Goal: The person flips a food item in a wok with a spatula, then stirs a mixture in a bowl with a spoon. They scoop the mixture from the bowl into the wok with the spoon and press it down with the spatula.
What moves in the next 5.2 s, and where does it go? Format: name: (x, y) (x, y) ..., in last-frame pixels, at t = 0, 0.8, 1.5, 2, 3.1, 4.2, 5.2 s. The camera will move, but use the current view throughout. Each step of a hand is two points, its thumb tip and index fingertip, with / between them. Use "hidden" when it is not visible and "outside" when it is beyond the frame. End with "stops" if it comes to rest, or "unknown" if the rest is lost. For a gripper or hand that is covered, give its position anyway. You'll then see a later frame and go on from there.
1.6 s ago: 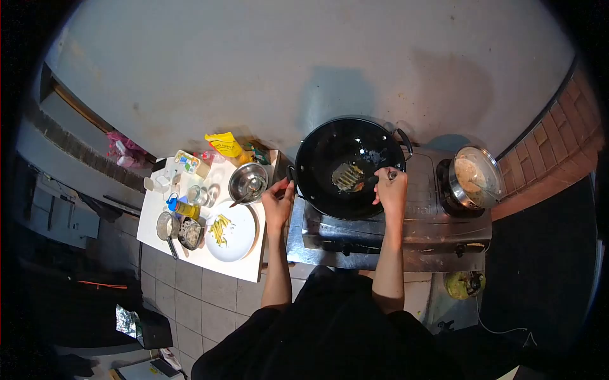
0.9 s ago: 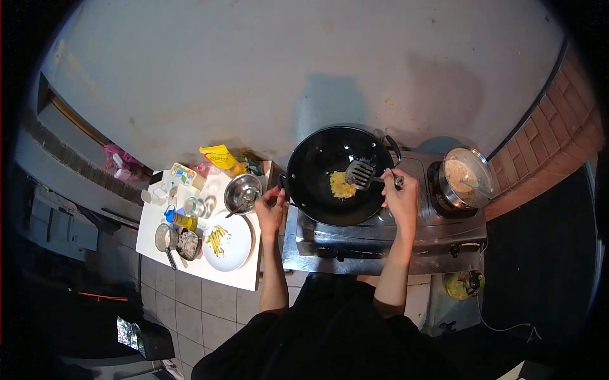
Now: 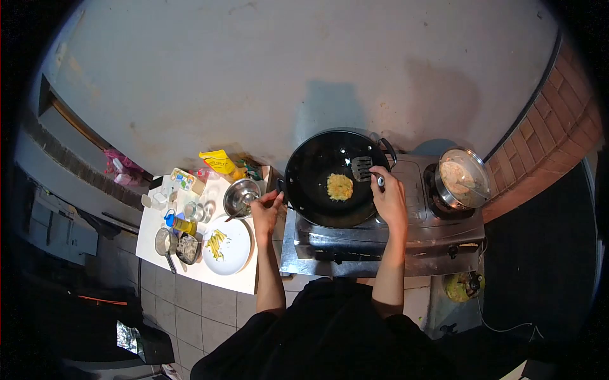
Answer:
slotted spatula with metal handle: (367, 172) (367, 174) (355, 186) (360, 181) (351, 194) (357, 184) (350, 182)
yellow vegetable fritter: (340, 187) (340, 187) (320, 198) (326, 195) (317, 192) (323, 182) (329, 186)
right hand: (375, 174)/(375, 166) (374, 177)/(376, 168) (369, 174)/(369, 180) (373, 176)/(374, 175) (361, 182)/(359, 187) (372, 175)/(367, 178) (366, 172)/(363, 174)

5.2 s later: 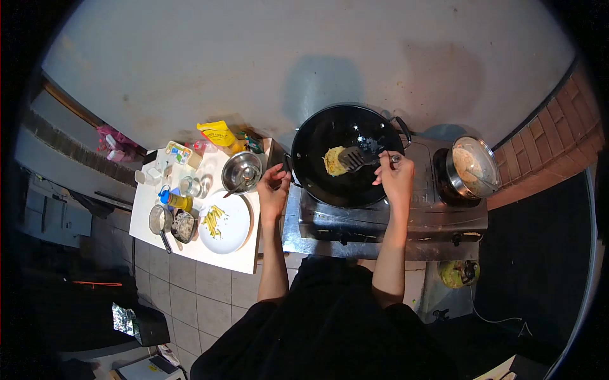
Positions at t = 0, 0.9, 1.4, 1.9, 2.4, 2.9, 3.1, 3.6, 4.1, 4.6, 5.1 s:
slotted spatula with metal handle: (365, 161) (362, 169) (361, 171) (360, 172) (360, 171) (360, 170) (364, 168) (359, 163) (359, 170) stops
right hand: (383, 152)/(379, 153) (374, 162)/(373, 167) (374, 163)/(377, 167) (372, 164)/(378, 171) (372, 163)/(380, 169) (373, 161)/(380, 167) (379, 154)/(383, 165) (377, 149)/(371, 161) (369, 162)/(373, 169) (368, 160)/(371, 167) (366, 161)/(367, 172)

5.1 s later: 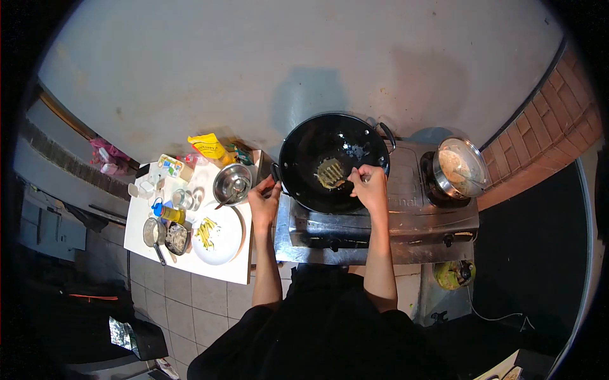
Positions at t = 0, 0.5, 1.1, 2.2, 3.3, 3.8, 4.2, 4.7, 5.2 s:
right hand: (351, 168)/(354, 178) (361, 161)/(358, 167) (359, 166)/(361, 173) (365, 160)/(361, 169) (360, 170)/(359, 183) (373, 162)/(366, 173) (372, 160)/(365, 170) (357, 162)/(352, 176) (356, 168)/(357, 179)

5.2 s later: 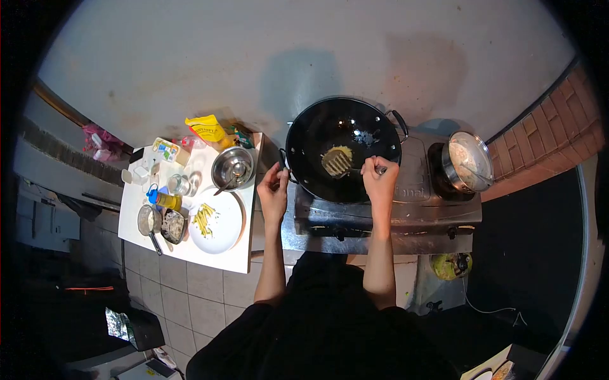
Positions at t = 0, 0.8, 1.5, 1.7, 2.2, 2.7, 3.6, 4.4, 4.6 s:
slotted spatula with metal handle: (352, 170) (365, 161) (355, 166) (357, 166) (363, 159) (379, 149) (361, 155) (353, 164) (357, 163)
yellow vegetable fritter: (338, 160) (338, 160) (338, 160) (338, 160) (338, 160) (338, 160) (329, 161) (323, 179) (339, 165)
right hand: (369, 156)/(369, 168) (385, 151)/(377, 163) (372, 155)/(370, 164) (371, 156)/(371, 165) (383, 149)/(376, 162) (384, 150)/(385, 152) (376, 146)/(372, 155) (367, 155)/(370, 160) (370, 156)/(372, 162)

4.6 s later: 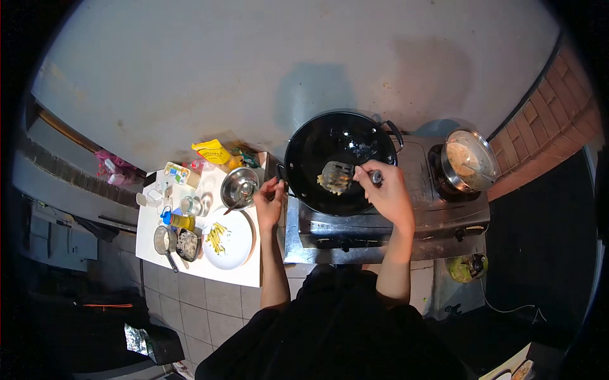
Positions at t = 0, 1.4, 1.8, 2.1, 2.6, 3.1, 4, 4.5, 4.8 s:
slotted spatula with metal handle: (349, 176) (403, 182) stops
left hand: (283, 180)/(279, 176) (280, 196)/(274, 183) (327, 226)/(328, 213) (395, 286)/(399, 278) (458, 368)/(460, 364) outside outside outside (497, 368)/(489, 371)
right hand: (357, 168)/(361, 173) (435, 203)/(438, 195) (423, 260)/(432, 255) (405, 324)/(409, 320) outside outside outside outside outside

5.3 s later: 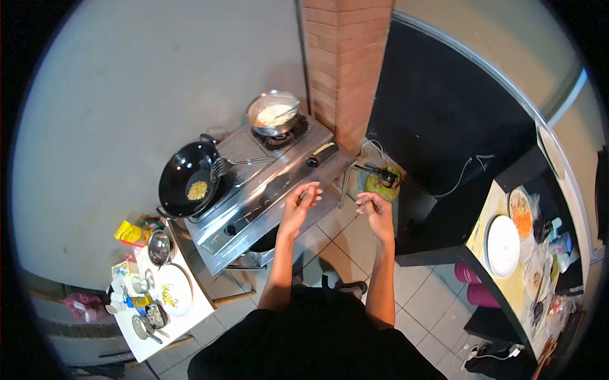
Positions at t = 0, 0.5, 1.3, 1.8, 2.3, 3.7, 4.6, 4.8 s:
slotted spatula with metal handle: (235, 163) (235, 163) (233, 161) (202, 148) (192, 157) (192, 161) (198, 181) (197, 182)
left hand: (313, 186)/(319, 182) (183, 214)/(190, 204) (152, 220)/(153, 218) (160, 218)/(157, 217) (161, 215)/(159, 215) (160, 214)/(159, 216) stops
right hand: (364, 196)/(358, 194) (261, 177)/(259, 167) (249, 162)/(255, 155) (206, 134)/(209, 133) (187, 147)/(192, 148) (181, 150)/(188, 150) (198, 165)/(204, 168) (196, 166)/(201, 169)

